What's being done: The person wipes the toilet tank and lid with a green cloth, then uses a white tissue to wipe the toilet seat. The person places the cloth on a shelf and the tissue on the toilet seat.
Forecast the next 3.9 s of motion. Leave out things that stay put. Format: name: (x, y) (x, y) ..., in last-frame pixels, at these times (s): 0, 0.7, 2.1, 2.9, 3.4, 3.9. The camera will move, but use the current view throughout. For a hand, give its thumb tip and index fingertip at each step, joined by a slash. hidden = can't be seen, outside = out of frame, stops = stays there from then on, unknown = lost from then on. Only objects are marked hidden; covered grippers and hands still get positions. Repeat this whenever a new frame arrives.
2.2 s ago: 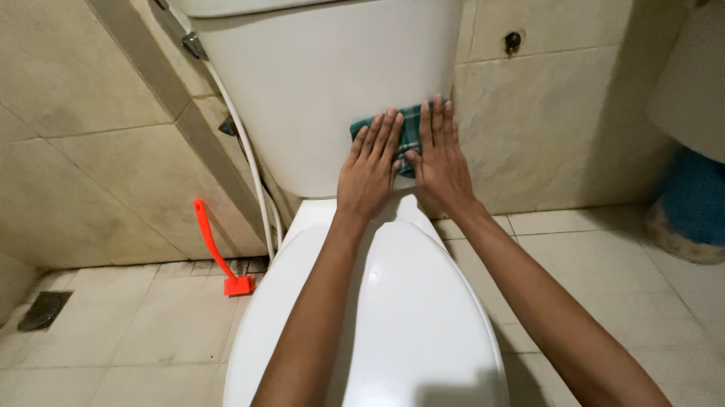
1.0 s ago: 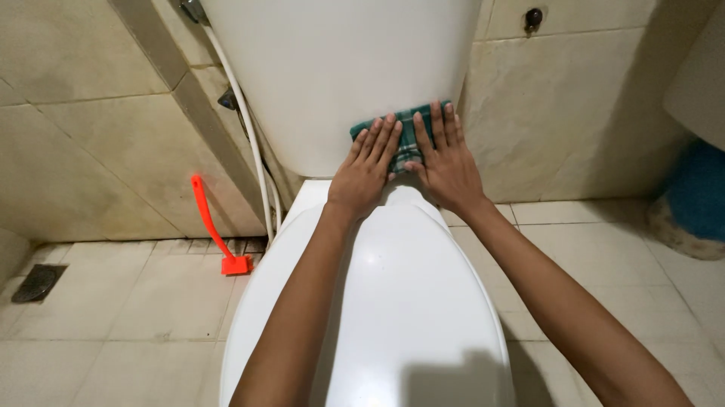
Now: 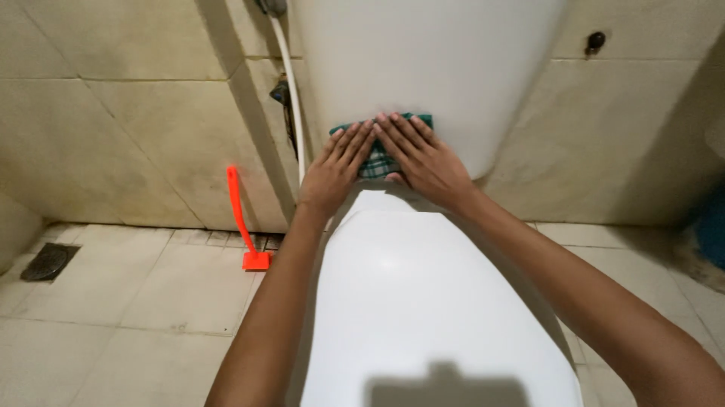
green plaid cloth: (379, 146) (377, 146) outside outside outside outside
left hand: (351, 166)/(371, 129) (371, 178)/(362, 132) (352, 0)/outside outside outside outside
right hand: (383, 179)/(379, 126) (389, 170)/(367, 126) outside outside outside outside

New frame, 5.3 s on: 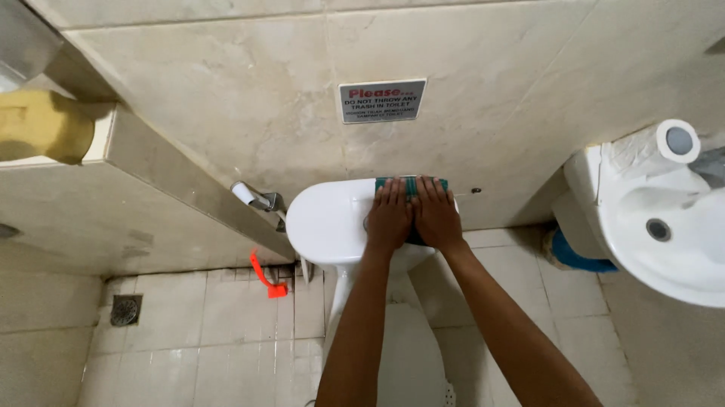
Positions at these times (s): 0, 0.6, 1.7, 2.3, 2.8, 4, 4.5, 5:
green plaid cloth: (412, 207) (336, 213) (390, 245) (402, 214) (343, 214) (357, 253) (382, 262) (359, 271)
left hand: (410, 203)/(401, 180) (336, 213)/(325, 192) (394, 259)/(382, 233) (401, 208)/(395, 186) (341, 211)/(333, 189) (359, 269)/(346, 242) (375, 283)/(372, 250) (347, 297)/(350, 262)
right hand: (414, 201)/(419, 178) (336, 209)/(341, 185) (397, 254)/(399, 228) (403, 208)/(411, 185) (343, 208)/(349, 185) (361, 266)/(362, 235) (384, 296)/(385, 241) (385, 286)/(366, 254)

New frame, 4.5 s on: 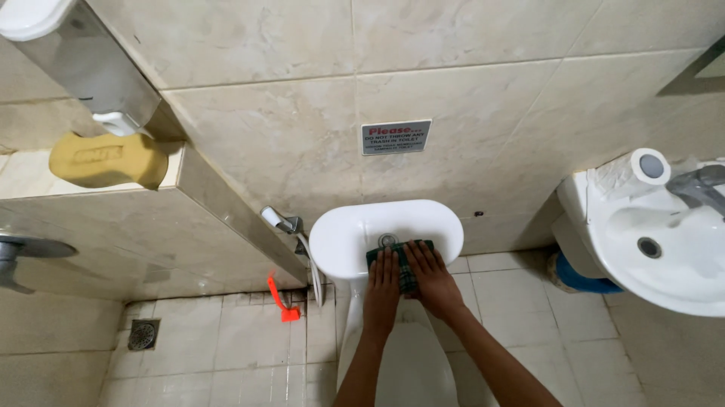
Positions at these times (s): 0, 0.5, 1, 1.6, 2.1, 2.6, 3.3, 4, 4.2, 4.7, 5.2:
green plaid cloth: (402, 265) (382, 274) (276, 253) (130, 229) (60, 226) (9, 183) (41, 160) (63, 159) (72, 167) (73, 169) (79, 160)
left hand: (396, 285)/(393, 253) (371, 300)/(374, 266) (270, 272)/(262, 243) (123, 262)/(107, 220) (63, 259)/(35, 218) (14, 210)/outside (41, 178)/(32, 147) (56, 178)/(60, 150) (51, 194)/(70, 157) (70, 177)/(65, 149) (80, 167)/(73, 143)
right hand: (405, 295)/(404, 245) (406, 287)/(387, 258) (310, 266)/(277, 239) (173, 239)/(118, 210) (113, 233)/(43, 207) (51, 192)/outside (64, 174)/(27, 143) (88, 175)/(52, 148) (95, 186)/(69, 155) (73, 182)/(79, 150) (73, 165)/(88, 143)

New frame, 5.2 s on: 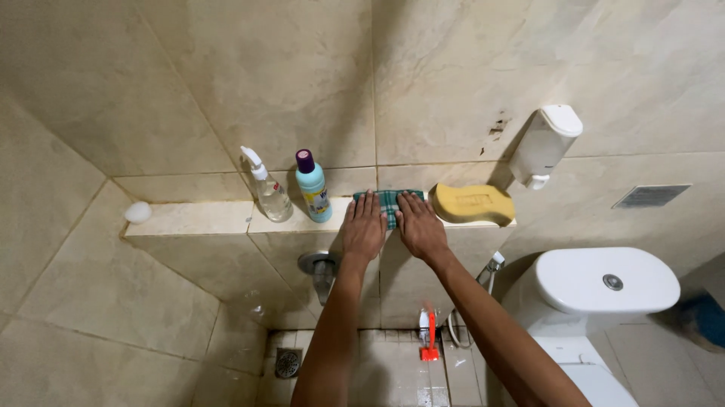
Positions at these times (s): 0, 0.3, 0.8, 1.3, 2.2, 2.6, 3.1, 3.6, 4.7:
green plaid cloth: (389, 208) (391, 208) (393, 207) (390, 203) (387, 208) (390, 208) (392, 208) (389, 207) (376, 215)
left hand: (385, 214)/(374, 193) (387, 214)/(377, 194) (394, 221)/(391, 198) (387, 217)/(375, 196) (386, 225)/(379, 201) (384, 220)/(375, 201) (385, 218)/(374, 195) (378, 227)/(371, 202) (387, 235)/(375, 213)
right hand: (398, 212)/(401, 195) (398, 213)/(401, 196) (396, 222)/(398, 199) (394, 215)/(411, 192) (388, 223)/(392, 199) (394, 222)/(402, 201) (398, 225)/(406, 196) (405, 223)/(412, 197) (399, 235)/(410, 210)

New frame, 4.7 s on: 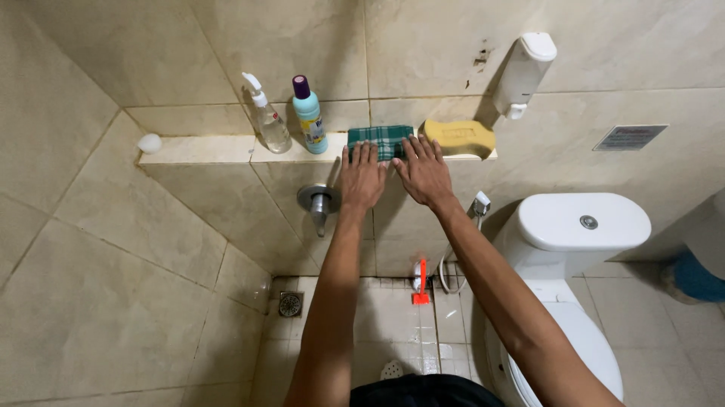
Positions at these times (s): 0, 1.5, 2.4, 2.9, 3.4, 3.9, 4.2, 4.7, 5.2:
left hand: (384, 163)/(373, 144) (428, 232)/(416, 212) (463, 331)/(456, 302) (562, 363)/(558, 329) (622, 385)/(616, 353) (625, 400)/(612, 364) (612, 398)/(600, 362) outside/(629, 391) outside
right hand: (395, 161)/(406, 139) (442, 237)/(444, 208) (494, 348)/(498, 308) (635, 377)/(637, 338) (709, 403)/(702, 365) (696, 404)/(689, 366) outside/(688, 371) outside/(696, 401) outside

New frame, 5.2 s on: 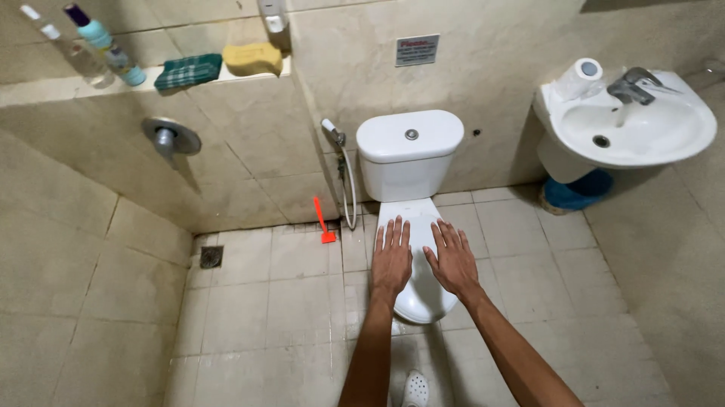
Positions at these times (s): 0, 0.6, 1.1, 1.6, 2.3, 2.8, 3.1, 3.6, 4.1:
left hand: (410, 248)/(405, 221) (425, 286)/(421, 263) (424, 315)/(419, 296) (430, 332)/(419, 303) (422, 320)/(423, 301) (421, 310)/(421, 289) (418, 313)/(423, 296) (415, 321)/(422, 301) (426, 310)/(415, 290)
right hand: (425, 248)/(435, 224) (441, 280)/(451, 258) (443, 305)/(451, 289) (430, 326)/(440, 298) (431, 323)/(435, 296) (432, 313)/(434, 286) (434, 318)/(432, 291) (429, 324)/(431, 297) (424, 310)/(430, 289)

